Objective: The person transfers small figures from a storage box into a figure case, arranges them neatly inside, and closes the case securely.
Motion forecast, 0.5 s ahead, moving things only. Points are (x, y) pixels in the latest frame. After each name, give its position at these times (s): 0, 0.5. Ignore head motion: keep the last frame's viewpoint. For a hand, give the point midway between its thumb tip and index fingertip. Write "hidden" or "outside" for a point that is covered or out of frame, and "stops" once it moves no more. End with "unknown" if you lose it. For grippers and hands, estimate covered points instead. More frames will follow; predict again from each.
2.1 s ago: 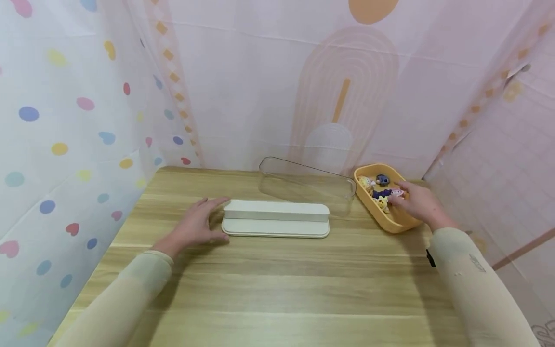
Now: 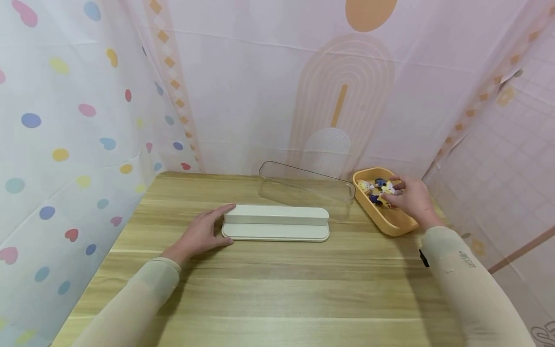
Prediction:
yellow and white figure: (387, 191) (353, 184)
right hand: (371, 187) (337, 182)

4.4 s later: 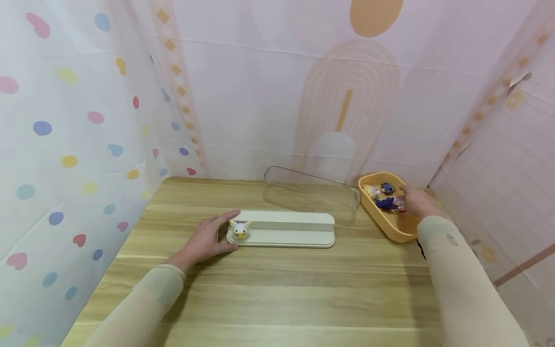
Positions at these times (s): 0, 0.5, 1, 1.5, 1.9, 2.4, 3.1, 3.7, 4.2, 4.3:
pink and white figure: (401, 204) (400, 213) (398, 217) (399, 220) (399, 214) (401, 216) (397, 211) (403, 203) (388, 184) (377, 184)
right hand: (388, 193) (388, 200) (384, 215) (382, 215) (384, 213) (378, 213) (379, 213) (384, 200) (371, 182) (360, 182)

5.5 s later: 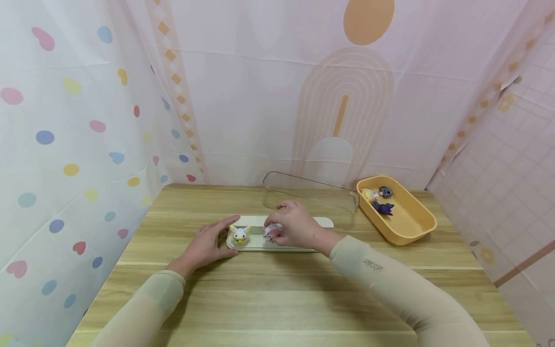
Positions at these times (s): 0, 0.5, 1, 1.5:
pink and white figure: (273, 233) (262, 237) stops
right hand: (258, 231) (248, 235) (246, 231) (259, 221)

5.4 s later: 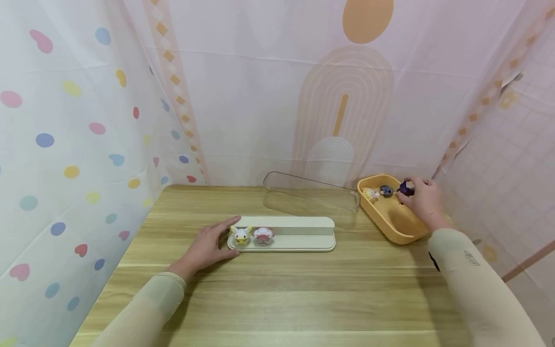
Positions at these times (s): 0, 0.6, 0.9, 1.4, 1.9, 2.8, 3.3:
dark purple figure: (405, 189) (367, 180) (329, 195) (290, 228) (285, 232) stops
right hand: (386, 188) (349, 179) (312, 194) (272, 228) (268, 231) (268, 231) (286, 210)

